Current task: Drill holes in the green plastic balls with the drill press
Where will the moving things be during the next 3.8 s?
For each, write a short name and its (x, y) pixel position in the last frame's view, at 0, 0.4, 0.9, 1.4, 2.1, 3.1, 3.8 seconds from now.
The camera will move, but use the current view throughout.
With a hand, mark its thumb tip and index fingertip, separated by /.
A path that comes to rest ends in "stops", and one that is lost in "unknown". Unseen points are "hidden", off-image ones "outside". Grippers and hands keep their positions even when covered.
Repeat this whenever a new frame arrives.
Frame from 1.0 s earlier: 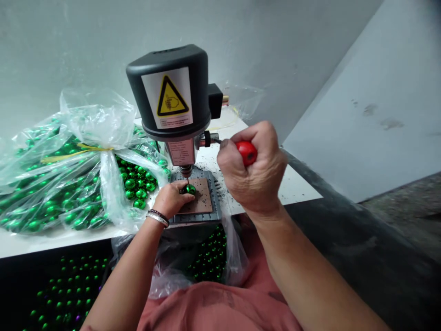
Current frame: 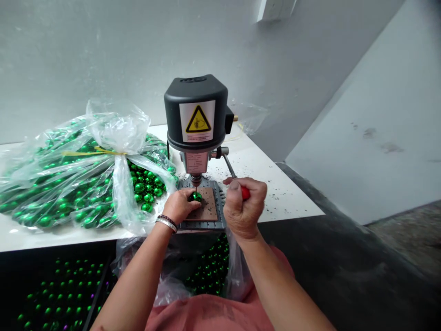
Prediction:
drill press lever with red knob: (243, 192) (258, 131) (259, 138) (258, 115) (253, 97) (262, 130) (250, 181)
shiny green plastic ball: hidden hidden (182, 212) (186, 204) (194, 198) stops
left hand: (199, 202)/(201, 194) (197, 208)/(196, 197) (191, 212)/(186, 209) (193, 209)/(185, 197) (197, 202)/(194, 192) (202, 201)/(201, 191) (201, 202)/(201, 192)
right hand: (231, 184)/(234, 182) (244, 117)/(247, 131) (244, 126)/(249, 139) (240, 104)/(252, 120) (237, 85)/(251, 104) (243, 121)/(252, 132) (236, 175)/(238, 173)

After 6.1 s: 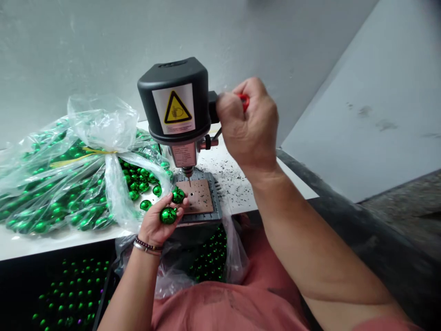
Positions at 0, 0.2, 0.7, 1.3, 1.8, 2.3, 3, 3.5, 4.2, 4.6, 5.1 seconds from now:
drill press lever with red knob: (243, 102) (234, 83) (235, 83) (237, 84) (237, 84) (244, 154) (237, 178) (243, 103) (245, 106) (245, 105) (246, 101)
shiny green plastic ball: (178, 196) (179, 196) (184, 188) (193, 192) (192, 190) (192, 191) (192, 191) (194, 220) hidden hidden hidden
shiny green plastic ball: (168, 215) (170, 215) hidden hidden hidden hidden hidden hidden (175, 199) (184, 190) (192, 190)
left hand: (173, 196)/(177, 193) (173, 195)/(178, 191) (190, 190)/(183, 182) (196, 196)/(192, 183) (197, 195)/(192, 184) (196, 195)/(193, 185) (196, 195)/(194, 188) (197, 225)/(196, 215) (178, 200)/(176, 197) (190, 192)/(186, 186) (196, 196)/(192, 184)
right hand: (224, 91)/(233, 111) (217, 78)/(232, 93) (219, 71)/(233, 92) (218, 68)/(234, 91) (218, 73)/(233, 92) (231, 145)/(235, 154) (224, 174)/(227, 172) (226, 88)/(235, 111) (221, 95)/(234, 112) (225, 92)/(238, 112) (223, 87)/(241, 109)

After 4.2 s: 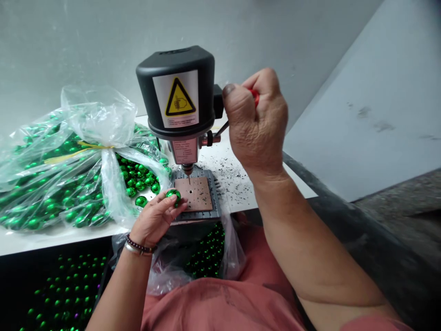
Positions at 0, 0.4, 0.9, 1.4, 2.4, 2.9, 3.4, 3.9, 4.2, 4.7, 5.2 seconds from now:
drill press lever with red knob: (253, 98) (253, 97) (254, 93) (251, 140) (241, 174) (249, 105) (248, 103) (248, 105) (249, 98) (239, 72) (242, 72)
shiny green plastic ball: (174, 197) (183, 188) (191, 187) (192, 188) (191, 189) (188, 191) hidden hidden hidden hidden hidden
shiny green plastic ball: hidden hidden hidden hidden hidden hidden hidden hidden (164, 187) (183, 189) (192, 188)
shiny green plastic ball: (141, 201) (141, 201) (141, 201) (141, 201) (141, 201) (141, 201) (145, 202) (151, 204) (156, 204) hidden hidden
left hand: (176, 197)/(175, 195) (189, 190)/(185, 183) (195, 193)/(191, 182) (196, 193)/(193, 181) (195, 194)/(192, 183) (193, 196)/(191, 188) (150, 192)/(147, 188) (159, 187)/(153, 187) (161, 186)/(162, 185) (189, 190)/(180, 187) (195, 193)/(190, 184)
right hand: (227, 85)/(240, 104) (232, 82)/(244, 105) (230, 76)/(248, 101) (234, 127)/(240, 140) (228, 171)/(228, 168) (235, 98)/(236, 116) (234, 85)/(236, 102) (234, 88)/(235, 107) (235, 79)/(237, 101) (224, 58)/(240, 80) (226, 56)/(242, 79)

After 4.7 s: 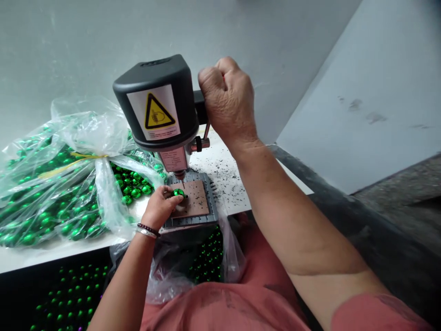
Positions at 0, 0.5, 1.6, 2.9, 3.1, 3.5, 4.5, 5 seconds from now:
drill press lever with red knob: (220, 81) (222, 81) (230, 176) (229, 117) (230, 113) (232, 117) (234, 124) (233, 143)
shiny green plastic ball: (178, 195) (187, 193) (187, 194) hidden hidden hidden hidden hidden
shiny green plastic ball: hidden hidden hidden (168, 223) (171, 211) (176, 203) (184, 193) (187, 194)
left hand: (184, 196)/(175, 193) (190, 198)/(185, 189) (191, 198)/(190, 190) (168, 202)/(175, 212) (173, 208)/(171, 203) (175, 205)/(176, 194) (188, 197)/(183, 186) (191, 198)/(189, 187)
right hand: (203, 68)/(221, 88) (205, 67)/(222, 88) (216, 167)/(218, 173) (214, 98)/(223, 119) (213, 99)/(222, 120) (215, 103)/(223, 122) (217, 111)/(224, 127) (217, 131)/(223, 142)

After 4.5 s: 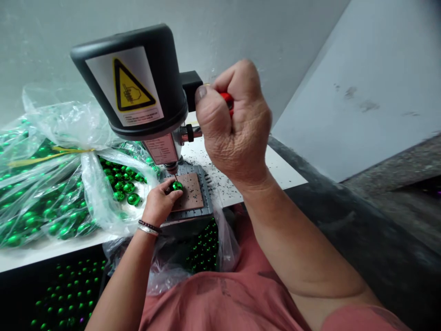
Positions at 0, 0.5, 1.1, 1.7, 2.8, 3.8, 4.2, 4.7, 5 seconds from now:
drill press lever with red knob: (225, 103) (225, 127) (221, 167) (223, 100) (219, 76) (211, 51) (212, 52) (225, 146) (222, 163)
right hand: (204, 86)/(214, 108) (205, 113)/(213, 127) (208, 161)/(209, 161) (201, 99)/(207, 114) (195, 56)/(205, 86) (191, 32)/(211, 63) (189, 33)/(211, 63) (208, 132)/(214, 144) (207, 155)/(211, 158)

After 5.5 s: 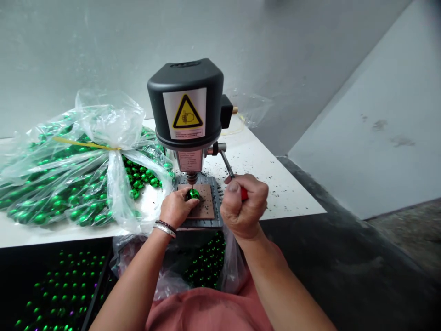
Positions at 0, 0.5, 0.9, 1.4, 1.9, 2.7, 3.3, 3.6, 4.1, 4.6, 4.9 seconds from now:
drill press lever with red knob: (241, 193) (259, 104) (261, 109) (261, 109) (263, 111) (259, 147) (249, 182) (241, 193) (260, 119) (261, 120) (262, 124)
shiny green plastic ball: (194, 195) (191, 205) (206, 289) hidden hidden hidden hidden hidden hidden hidden hidden
shiny green plastic ball: hidden hidden (170, 226) (180, 207) (188, 193) (194, 194) (194, 195) (194, 195) (191, 212) hidden hidden
left hand: (198, 199)/(193, 189) (195, 212)/(192, 200) (166, 195)/(179, 205) (183, 207)/(182, 198) (193, 197)/(189, 188) (199, 200)/(194, 187) (199, 200)/(195, 187) (198, 200)/(194, 187) (195, 219)/(193, 203) (163, 185)/(164, 178) (161, 187)/(161, 182)
right hand: (230, 186)/(233, 183) (241, 89)/(248, 112) (244, 94)/(248, 113) (242, 95)/(248, 115) (244, 96)/(254, 116) (241, 135)/(247, 146) (234, 174)/(236, 174) (231, 185)/(233, 182) (240, 104)/(244, 119) (239, 109)/(242, 121) (240, 113)/(243, 122)

